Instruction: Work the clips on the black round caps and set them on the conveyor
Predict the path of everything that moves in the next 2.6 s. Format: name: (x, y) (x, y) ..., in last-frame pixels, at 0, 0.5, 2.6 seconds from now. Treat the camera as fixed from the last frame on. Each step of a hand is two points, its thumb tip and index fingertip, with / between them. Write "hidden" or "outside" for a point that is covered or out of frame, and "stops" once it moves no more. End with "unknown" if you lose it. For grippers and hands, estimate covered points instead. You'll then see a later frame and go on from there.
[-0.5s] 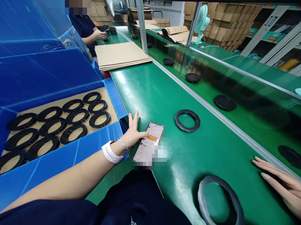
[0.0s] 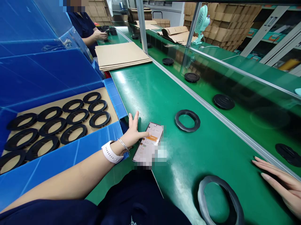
left hand: (151, 133)/(137, 112) (153, 135)/(137, 112) (150, 142)/(138, 116)

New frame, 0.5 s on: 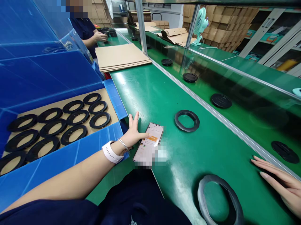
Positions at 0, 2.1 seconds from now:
left hand: (153, 135)/(137, 113) (150, 142)/(138, 117)

